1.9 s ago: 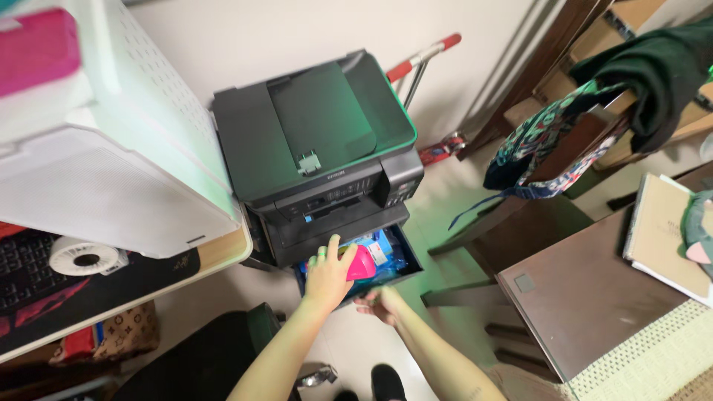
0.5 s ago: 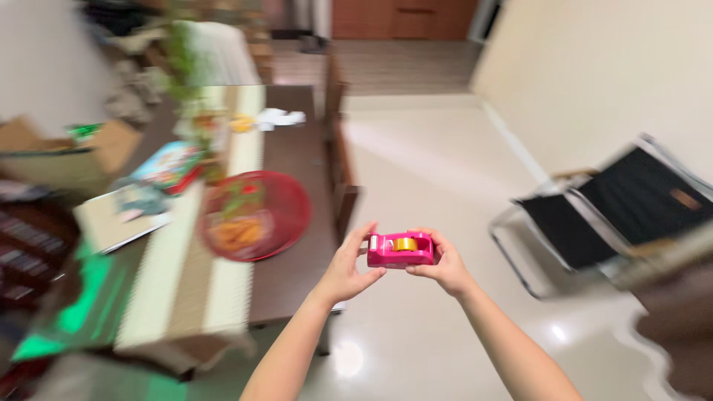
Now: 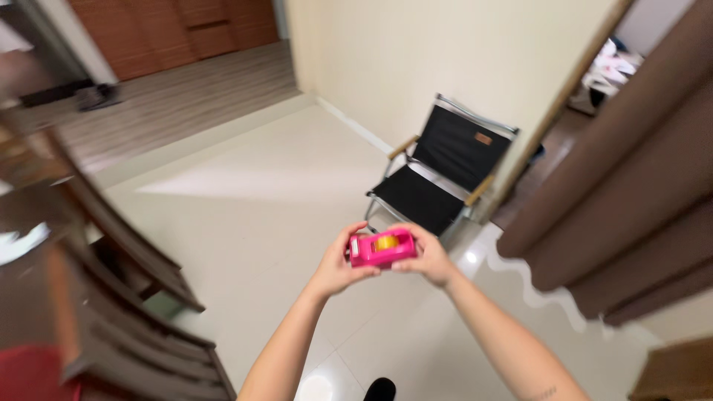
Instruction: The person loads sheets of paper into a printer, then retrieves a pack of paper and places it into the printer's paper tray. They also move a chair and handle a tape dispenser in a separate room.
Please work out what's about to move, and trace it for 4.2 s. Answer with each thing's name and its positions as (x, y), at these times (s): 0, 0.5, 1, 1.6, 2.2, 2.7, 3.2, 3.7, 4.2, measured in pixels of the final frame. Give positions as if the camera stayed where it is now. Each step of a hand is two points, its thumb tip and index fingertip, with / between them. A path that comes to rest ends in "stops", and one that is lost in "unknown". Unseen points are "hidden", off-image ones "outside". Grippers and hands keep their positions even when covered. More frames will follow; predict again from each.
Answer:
pink tape dispenser: (382, 248) (511, 134) (590, 94) (632, 55) (638, 17) outside outside outside outside
brown curtain: (629, 189) (629, 189) outside outside hidden hidden hidden hidden hidden
left hand: (379, 274)/(367, 224) (513, 145)/(498, 131) (592, 99)/(573, 92) (636, 59)/(616, 55) (641, 22)/(625, 17) outside outside outside outside
right hand: (395, 265)/(392, 228) (524, 143)/(534, 121) (600, 83)/(606, 80) (696, 48)/outside (653, 33)/(650, 37) outside outside outside/(686, 5) (690, 17)/(694, 13)

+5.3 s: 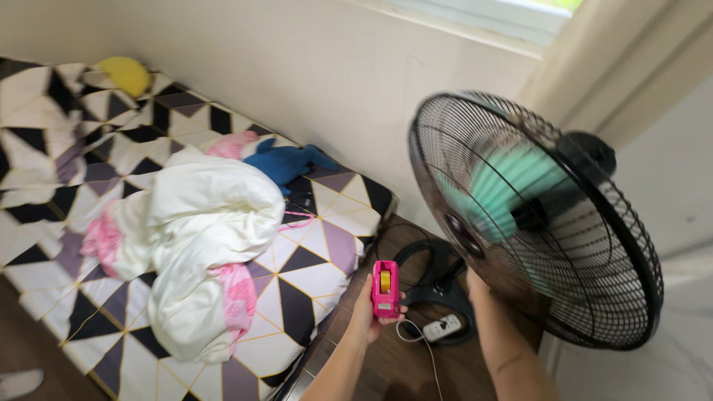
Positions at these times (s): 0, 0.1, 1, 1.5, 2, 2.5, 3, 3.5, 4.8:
pink tape dispenser: (385, 288) (364, 296) outside outside outside outside outside outside outside
left hand: (367, 277)/(394, 283) (348, 284)/(375, 285) outside outside outside outside outside outside outside
right hand: (459, 255)/(485, 245) (418, 270)/(438, 260) outside outside outside outside outside outside outside

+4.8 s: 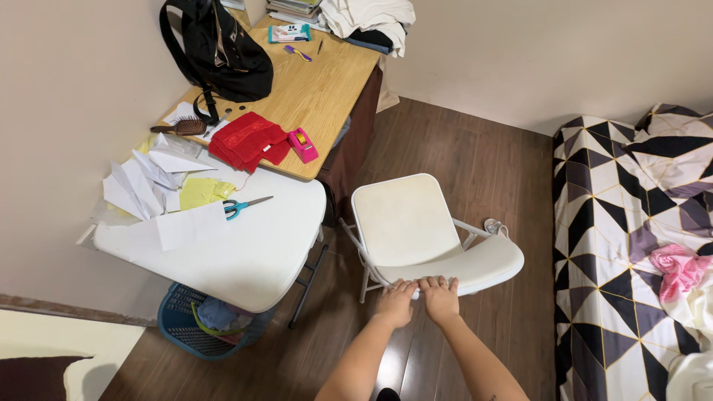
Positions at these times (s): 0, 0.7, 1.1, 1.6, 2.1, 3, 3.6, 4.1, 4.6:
pink tape dispenser: (303, 145) (303, 145) (303, 145) (303, 145) (288, 127) (290, 108) (296, 115) stops
white folding chair: (426, 243) (427, 244) (396, 202) (396, 202) (396, 202) (396, 202) (396, 202) (426, 231) (425, 253)
left hand: (409, 306)/(415, 283) (351, 251)/(352, 235) (303, 189)/(304, 176) (275, 172)/(270, 159) (287, 170)/(278, 158) (284, 172)/(266, 156) (315, 174)/(311, 157) (362, 219)/(366, 203) (369, 298)/(373, 277)
right hand: (426, 294)/(420, 280) (442, 288)/(442, 274) (360, 201)/(360, 187) (312, 145)/(313, 132) (295, 158)/(295, 127) (306, 150)/(312, 123) (349, 173)/(355, 146) (417, 289)/(420, 274) (402, 302)/(399, 297)

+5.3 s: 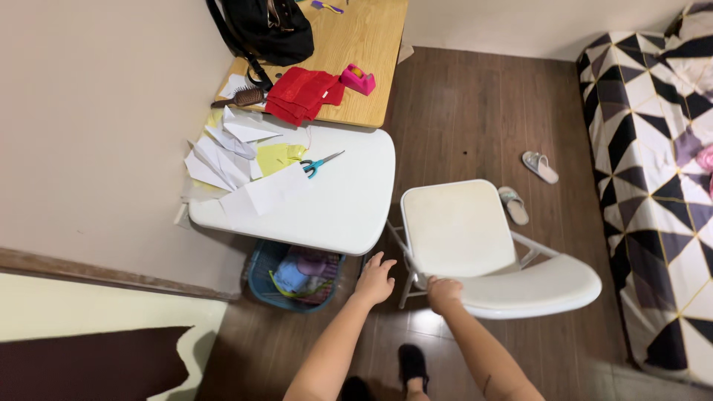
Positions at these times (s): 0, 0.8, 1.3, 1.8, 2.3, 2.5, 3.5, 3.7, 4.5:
white folding chair: (479, 251) (425, 213) (425, 213) (425, 213) (425, 213) (425, 213) (445, 246) (446, 252) (395, 372)
blue laundry basket: (295, 275) (295, 275) (290, 273) (296, 241) (321, 306) (384, 397) outside stops
left hand: (391, 283)/(394, 263) (300, 236)/(306, 212) (296, 272)/(315, 264) (312, 274)/(329, 265) (333, 308)/(353, 306) (344, 337)/(366, 337) (397, 269)/(417, 261) (400, 283)/(420, 276) outside
right hand: (436, 295)/(436, 278) (336, 258)/(333, 257) (322, 294)/(343, 289) (320, 283)/(326, 281) (338, 368)/(340, 369) outside (466, 305)/(508, 316) (465, 320)/(507, 327) outside

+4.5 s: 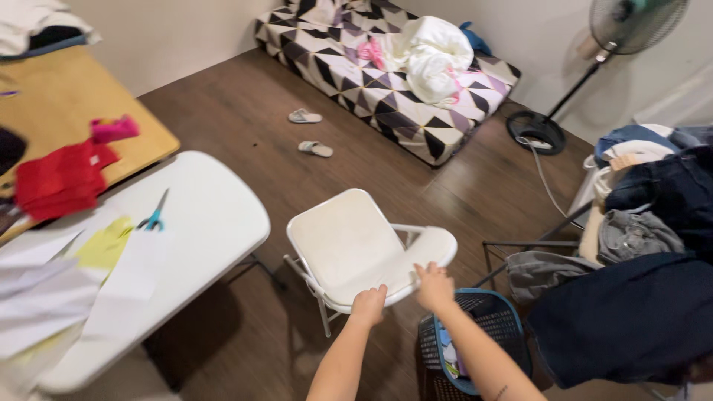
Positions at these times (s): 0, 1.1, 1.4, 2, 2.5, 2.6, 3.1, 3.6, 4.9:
white folding chair: (365, 254) (279, 385) (203, 342) (203, 342) (203, 342) (203, 342) hidden hidden hidden
teal-handled scissors: (155, 215) (155, 215) (155, 215) (155, 215) (155, 215) (155, 215) (155, 215) (155, 215) (161, 191)
left hand: (377, 312)/(381, 292) outside outside (302, 229)/(304, 206) (245, 153)/(245, 132) (235, 136)/(235, 115) (200, 109)/(198, 91) (166, 105)/(171, 88) (115, 219)/(110, 203)
right hand: (421, 289)/(417, 265) outside outside (341, 216)/(321, 198) (262, 131)/(243, 117) (252, 105)/(239, 93) (228, 63)/(221, 52) (176, 83)/(171, 75) (180, 178)/(175, 173)

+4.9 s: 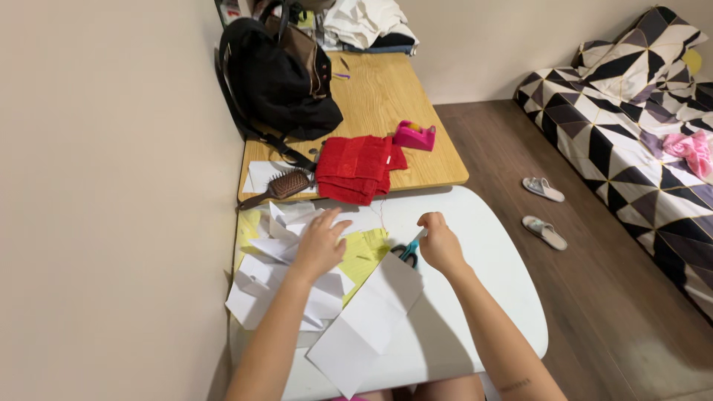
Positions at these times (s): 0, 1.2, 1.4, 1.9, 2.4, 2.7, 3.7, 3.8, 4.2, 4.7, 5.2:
teal-handled scissors: (412, 246) (418, 229) stops
red folded towel: (358, 168) (358, 168) (358, 168) (358, 168) (358, 168) (358, 168) (358, 168) (358, 168) (358, 168) (351, 172) (377, 180)
small white paper airplane: (292, 217) (292, 217) (292, 217) (304, 206) (327, 187) (320, 188) (293, 187) (286, 188) (382, 136) (422, 128) (372, 119)
left hand: (343, 241)/(349, 222) (287, 250)/(294, 231) (280, 259)/(286, 240) (272, 255)/(275, 251) (320, 227)/(307, 204) (322, 221)/(320, 210) (312, 205)/(297, 194) (301, 195)/(298, 189) (327, 186)/(321, 172) (349, 194)/(350, 183) (403, 209)/(401, 182)
right hand: (423, 231)/(421, 222) (373, 237)/(371, 222) (352, 239)/(347, 219) (333, 209)/(334, 203) (349, 190)/(348, 185) (349, 191)/(346, 184) (321, 221)/(318, 224) (320, 228)/(319, 233) (391, 175)/(389, 172) (426, 166)/(426, 162) (393, 154)/(395, 137)

